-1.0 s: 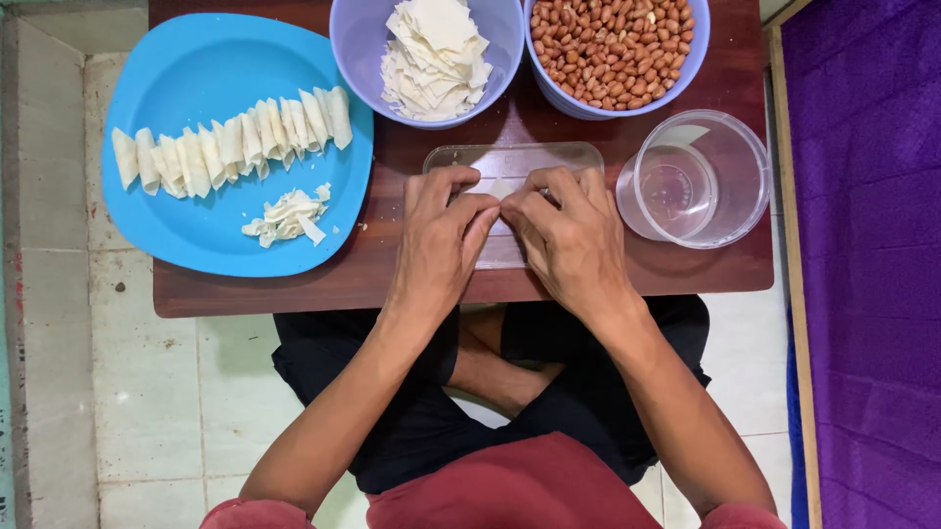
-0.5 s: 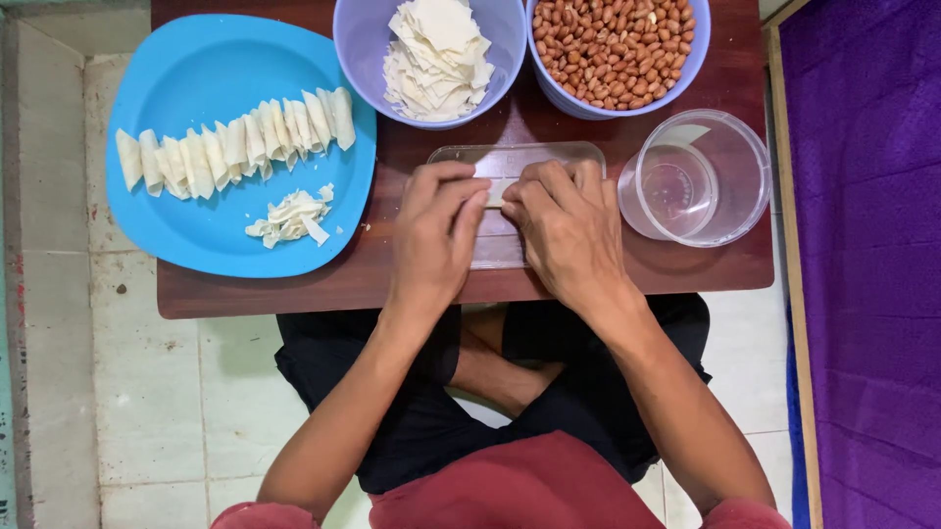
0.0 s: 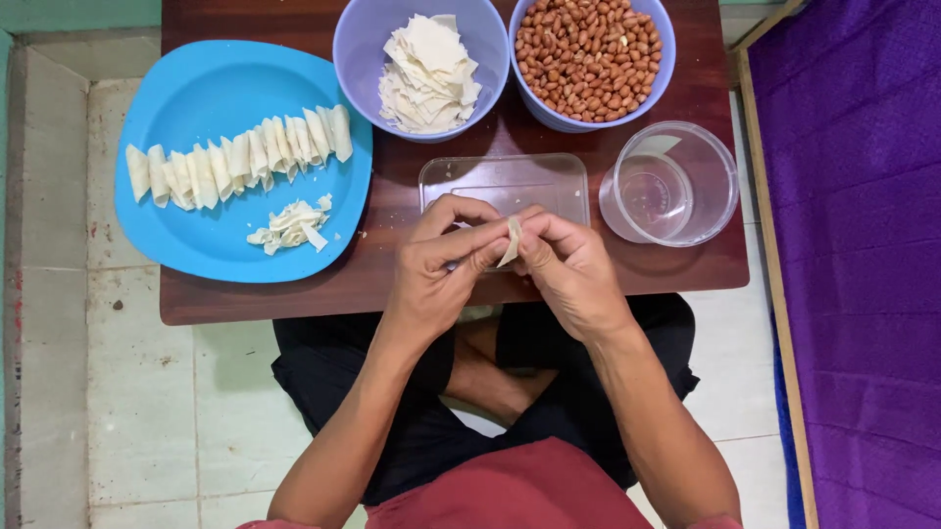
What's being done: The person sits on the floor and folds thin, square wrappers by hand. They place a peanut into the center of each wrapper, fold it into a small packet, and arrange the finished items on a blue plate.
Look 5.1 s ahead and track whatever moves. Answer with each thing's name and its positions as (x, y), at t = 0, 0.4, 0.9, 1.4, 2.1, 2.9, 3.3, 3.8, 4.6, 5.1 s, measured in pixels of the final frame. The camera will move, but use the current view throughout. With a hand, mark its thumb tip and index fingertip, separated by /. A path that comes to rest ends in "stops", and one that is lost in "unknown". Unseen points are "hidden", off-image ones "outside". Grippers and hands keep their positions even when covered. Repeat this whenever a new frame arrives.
thin cream-colored pastry wrapper roll: (512, 240) (511, 220) (504, 214) (514, 213) (575, 223) (572, 251) (566, 243) (570, 258) (572, 258) (563, 274)
left hand: (509, 243)/(517, 222) (509, 220)/(505, 211) (513, 217)/(509, 207) (524, 218)/(516, 214) (575, 227)/(573, 223) (580, 261)/(567, 257) (570, 252)/(558, 246) (578, 273)/(574, 262) (581, 273)/(565, 258) (581, 288)/(555, 271)
right hand: (516, 229)/(514, 253) (535, 217)/(507, 206) (517, 223)/(510, 209) (581, 245)/(574, 227) (715, 196)/(655, 195) (604, 274)/(589, 245) (598, 274)/(580, 243) (594, 261)/(590, 256) (600, 268)/(589, 262) (588, 291)/(578, 274)

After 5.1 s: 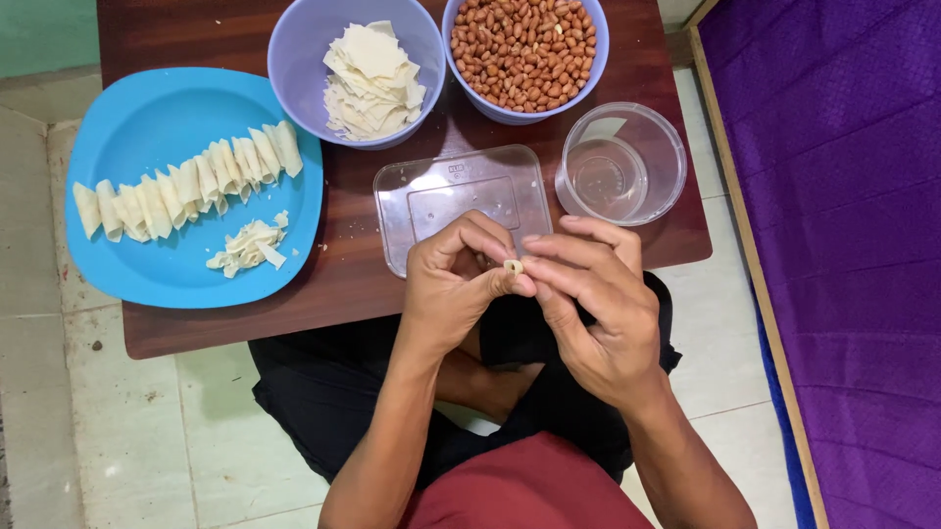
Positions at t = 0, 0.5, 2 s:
thin cream-colored pastry wrapper roll: (513, 267) (519, 303) (532, 279)
left hand: (533, 280)/(506, 265) (543, 336)/(520, 258) (542, 292)/(537, 262)
right hand: (537, 282)/(527, 266) (527, 309)/(517, 297) (540, 286)/(541, 284)

